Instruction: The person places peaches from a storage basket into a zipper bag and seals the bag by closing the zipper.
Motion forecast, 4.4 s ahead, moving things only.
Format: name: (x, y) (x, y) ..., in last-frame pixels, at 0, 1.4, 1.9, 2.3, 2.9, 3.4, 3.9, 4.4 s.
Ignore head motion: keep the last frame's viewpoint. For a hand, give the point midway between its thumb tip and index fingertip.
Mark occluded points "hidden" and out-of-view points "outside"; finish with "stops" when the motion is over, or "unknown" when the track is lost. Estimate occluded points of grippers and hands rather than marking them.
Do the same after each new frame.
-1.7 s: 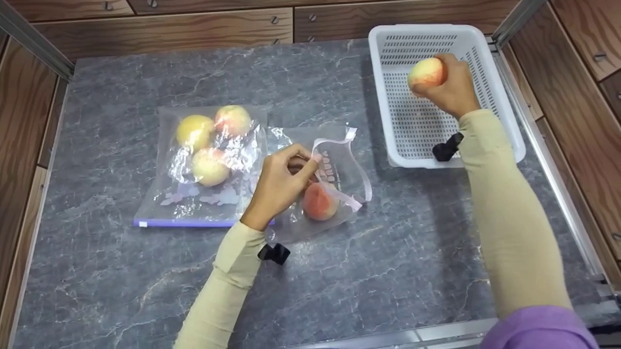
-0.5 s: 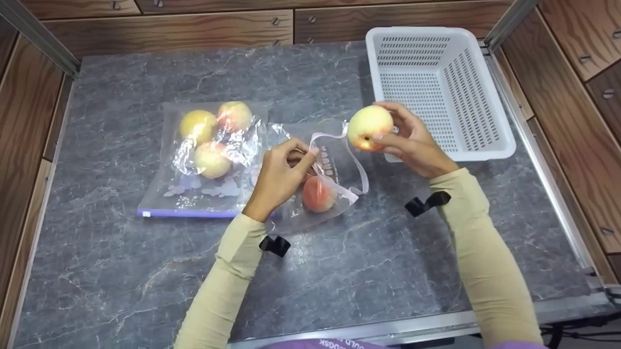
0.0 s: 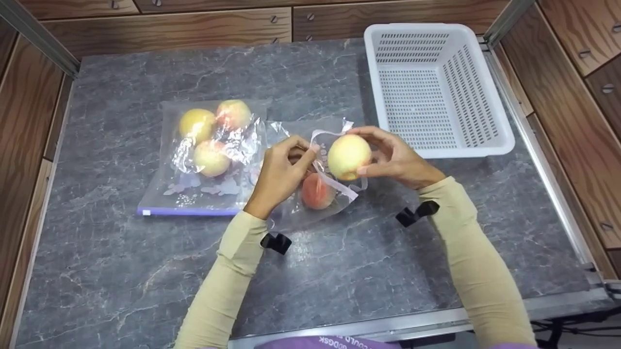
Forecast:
yellow-red peach: (349, 157) (337, 157) (335, 162) (336, 164) (335, 165) (334, 167) (330, 167) (324, 158)
yellow-red peach: (317, 191) (317, 191) (317, 191) (317, 191) (317, 191) (306, 194) (302, 193) (300, 191)
left hand: (326, 157) (333, 159) (337, 159) (339, 160) (336, 158) (334, 151) (332, 149) (325, 144)
right hand: (361, 158) (342, 164) (338, 170) (339, 170) (347, 164) (349, 190) (355, 183) (366, 169)

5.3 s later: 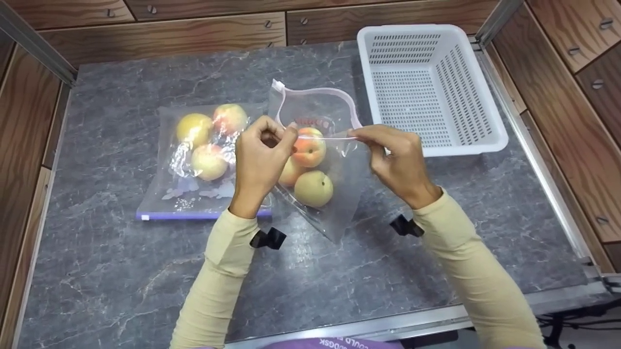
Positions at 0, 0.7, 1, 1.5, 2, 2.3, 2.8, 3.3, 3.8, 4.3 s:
yellow-red peach: (308, 147) (306, 151) (310, 151) (320, 164) stops
clear bag with pink zipper: (315, 160) (319, 158) (323, 155) stops
yellow-red peach: (313, 189) (320, 193) (328, 191) (334, 192) (340, 187) stops
yellow-red peach: (289, 172) (291, 174) (294, 176) (297, 181) (303, 187) stops
left hand: (300, 139) (266, 98) (268, 110) (263, 126) (260, 130) (262, 130) (265, 132) (265, 135) (267, 137) (258, 137)
right hand: (367, 141) (371, 140) (377, 133) (393, 123) (401, 106) (406, 108) (386, 97) (280, 125) (271, 135) (304, 125)

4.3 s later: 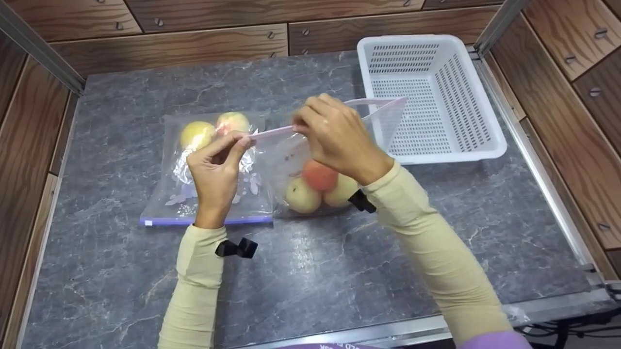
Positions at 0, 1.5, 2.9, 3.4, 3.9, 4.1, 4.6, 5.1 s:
yellow-red peach: (320, 174) (318, 172) (319, 171) (320, 166) (315, 137) (308, 132) (305, 123) (306, 129)
clear bag with pink zipper: (325, 162) (319, 163) (312, 167) (311, 165) (304, 140) (298, 136) (304, 132) (306, 139)
yellow-red peach: (340, 191) (339, 191) (338, 189) (339, 173) (335, 138) (331, 123) (322, 110) (322, 116)
yellow-red peach: (303, 195) (302, 196) (301, 196) (300, 185) (288, 141) (284, 130) (286, 113) (286, 118)
left hand: (259, 143) (254, 140) (276, 195) (336, 195) (319, 156) (311, 144) (304, 127) (302, 144)
right hand: (304, 132) (402, 111) (350, 126) (354, 126) (351, 129) (345, 136) (344, 151) (345, 166)

